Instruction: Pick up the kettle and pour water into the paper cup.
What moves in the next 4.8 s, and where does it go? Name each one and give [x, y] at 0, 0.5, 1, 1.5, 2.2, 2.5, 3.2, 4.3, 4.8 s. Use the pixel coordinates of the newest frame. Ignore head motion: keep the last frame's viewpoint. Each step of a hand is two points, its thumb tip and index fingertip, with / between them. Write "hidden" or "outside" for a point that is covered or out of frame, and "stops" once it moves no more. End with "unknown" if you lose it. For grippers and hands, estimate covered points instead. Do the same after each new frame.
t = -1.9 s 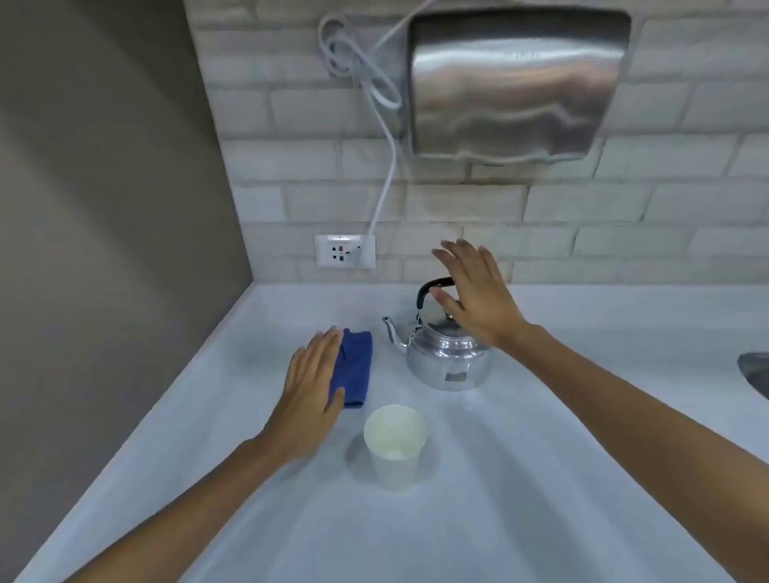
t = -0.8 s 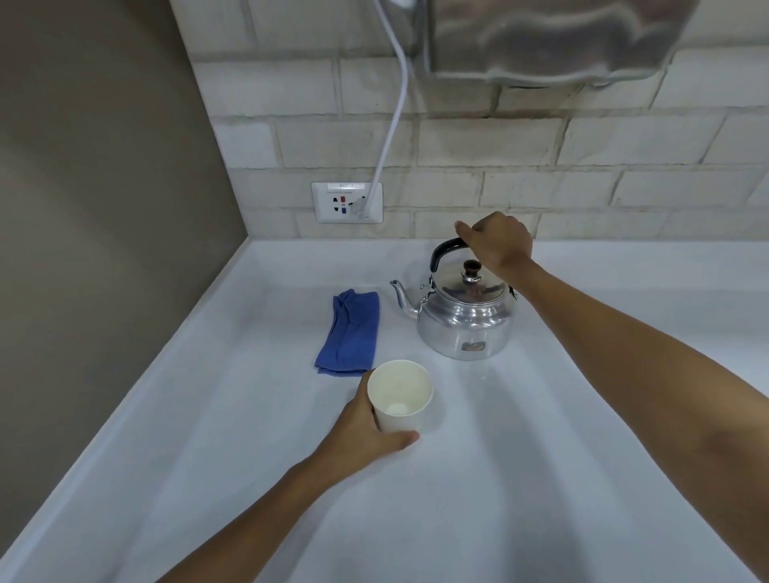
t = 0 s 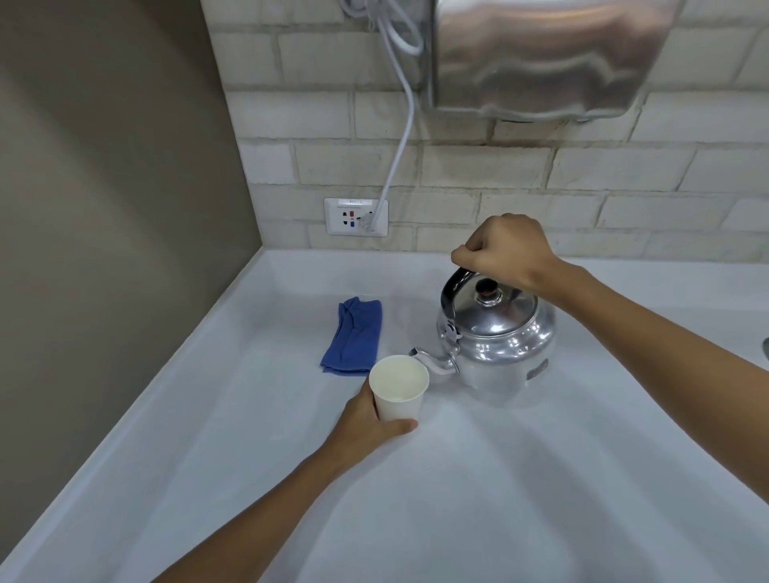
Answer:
silver kettle with black handle: [495, 340] [495, 326] [492, 317] [492, 314] [493, 312] [495, 308] [506, 299] [495, 329] [474, 320]
right hand: [465, 253]/[498, 259] [453, 251]/[485, 253] [444, 254]/[471, 252] [437, 249]/[467, 251] [437, 250]/[466, 251] [439, 243]/[468, 246] [444, 233]/[476, 235] [472, 231]/[504, 245] [479, 236]/[494, 251]

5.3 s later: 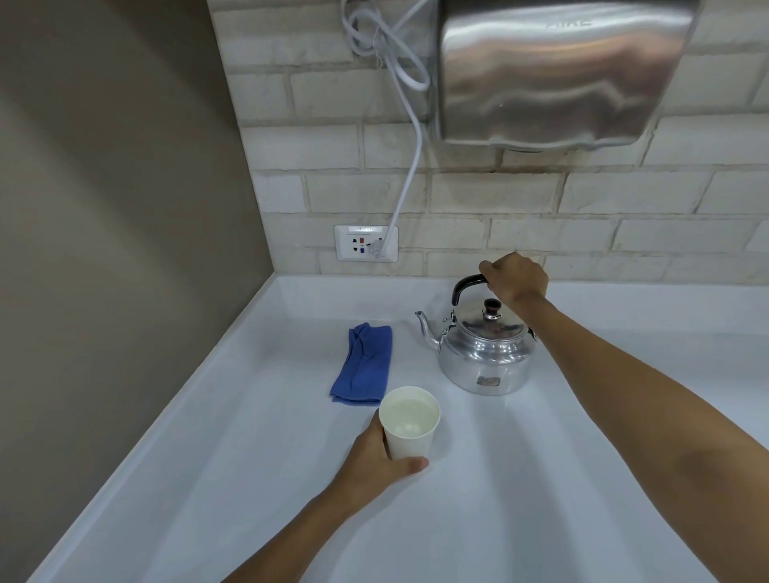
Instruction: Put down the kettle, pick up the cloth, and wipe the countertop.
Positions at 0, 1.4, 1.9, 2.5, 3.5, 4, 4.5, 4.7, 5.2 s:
blue folded cloth: [364, 364] [385, 380] [296, 412] [268, 482] [398, 573] [538, 461] [559, 429] [503, 470] [518, 526]
left hand: [429, 463]/[407, 410] [381, 378]/[391, 359] [293, 420]/[292, 389] [269, 500]/[259, 461] [327, 471]/[311, 434] stops
right hand: [491, 267]/[497, 291] [457, 434]/[469, 398] [458, 434]/[469, 401] [457, 436]/[470, 402] outside/[394, 562] [525, 471]/[539, 428] [554, 440]/[559, 408] [498, 499]/[495, 470] [517, 573]/[514, 519]

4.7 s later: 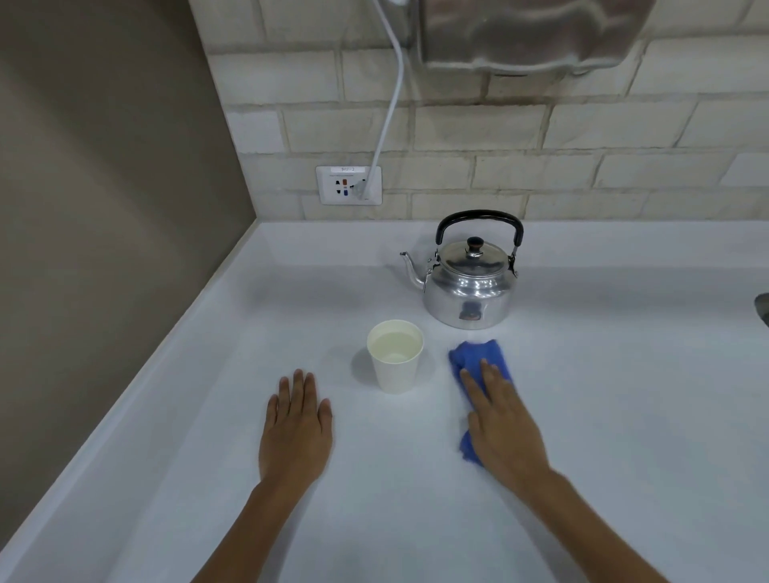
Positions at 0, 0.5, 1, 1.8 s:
blue folded cloth: [482, 391] [493, 434] [408, 498] [311, 385]
left hand: [320, 399]/[302, 367] [321, 397]/[301, 367] [375, 432]/[379, 404] [322, 358]/[306, 332]
right hand: [476, 414]/[474, 391] [490, 470]/[490, 429] [476, 386]/[485, 355] [473, 374]/[483, 344]

